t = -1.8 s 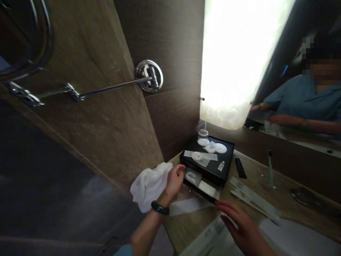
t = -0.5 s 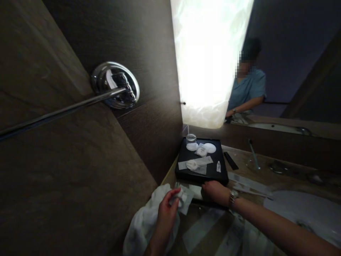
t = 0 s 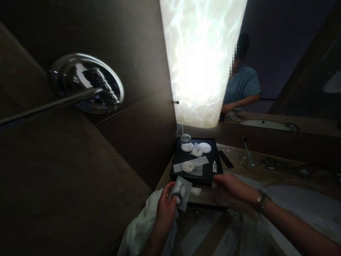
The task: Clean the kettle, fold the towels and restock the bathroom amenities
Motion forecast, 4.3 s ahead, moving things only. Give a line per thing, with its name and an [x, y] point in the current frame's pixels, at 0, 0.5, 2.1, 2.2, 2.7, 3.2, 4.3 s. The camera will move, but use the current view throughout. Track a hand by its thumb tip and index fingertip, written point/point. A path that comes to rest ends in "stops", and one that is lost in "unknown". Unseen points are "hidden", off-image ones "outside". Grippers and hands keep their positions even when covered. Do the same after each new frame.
clear packet with black hair tie: [181, 193] [209, 190] [220, 213] [220, 215] [193, 191] [189, 192] hidden
clear packet of white cotton pads: [197, 151] [195, 149] [254, 208] [257, 221] [220, 200] [212, 204] [216, 211]
left hand: [177, 192]/[173, 181] [203, 197]/[206, 187] [213, 211]/[214, 195] [213, 208]/[215, 195] [190, 184]/[190, 184] [187, 182]/[188, 182] [182, 203]/[186, 200]
right hand: [219, 182]/[217, 185] [202, 156]/[193, 148] [263, 217]/[256, 201] [266, 222]/[256, 207] [225, 216]/[222, 196] [219, 213]/[221, 218] [213, 196]/[205, 196]

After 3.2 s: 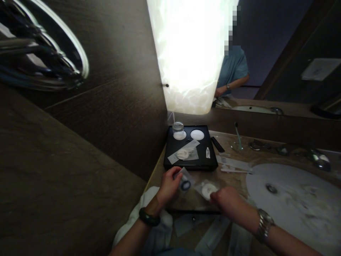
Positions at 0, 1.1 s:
left hand: [183, 173]/[184, 172] [179, 194]/[183, 190]
right hand: [215, 197]/[216, 202] [208, 182]/[200, 183]

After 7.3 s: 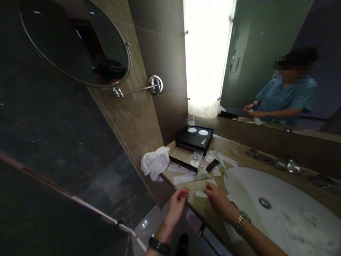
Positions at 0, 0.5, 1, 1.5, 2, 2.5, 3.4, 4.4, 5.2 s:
long white toothbrush packet: hidden [176, 151] [179, 145] [177, 150] stops
long white comb packet: [232, 229] [232, 229] [218, 196] [201, 162] [183, 154] [176, 152] [181, 151] hidden hidden
long translucent amenity packet: [186, 178] [186, 178] [186, 178] [186, 178] [186, 178] [186, 178] hidden [183, 154] [179, 154]
left hand: [186, 196]/[188, 193] [166, 157]/[167, 158] [177, 151]/[181, 151] [176, 169]/[181, 169] [173, 174]/[178, 172] [169, 158]/[172, 156] [177, 152]/[178, 151] [174, 150]/[176, 152] [174, 153]/[173, 152]

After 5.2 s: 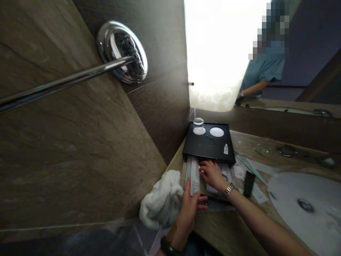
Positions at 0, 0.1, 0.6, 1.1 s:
long translucent amenity packet: [194, 176] [195, 175] [202, 175] [202, 173]
left hand: [196, 189]/[189, 179] [195, 187]/[189, 177] [195, 184]/[196, 172] [186, 178]/[189, 176]
right hand: [202, 173]/[199, 173] [206, 175]/[202, 173] [210, 183]/[204, 176] [201, 177]/[198, 178]

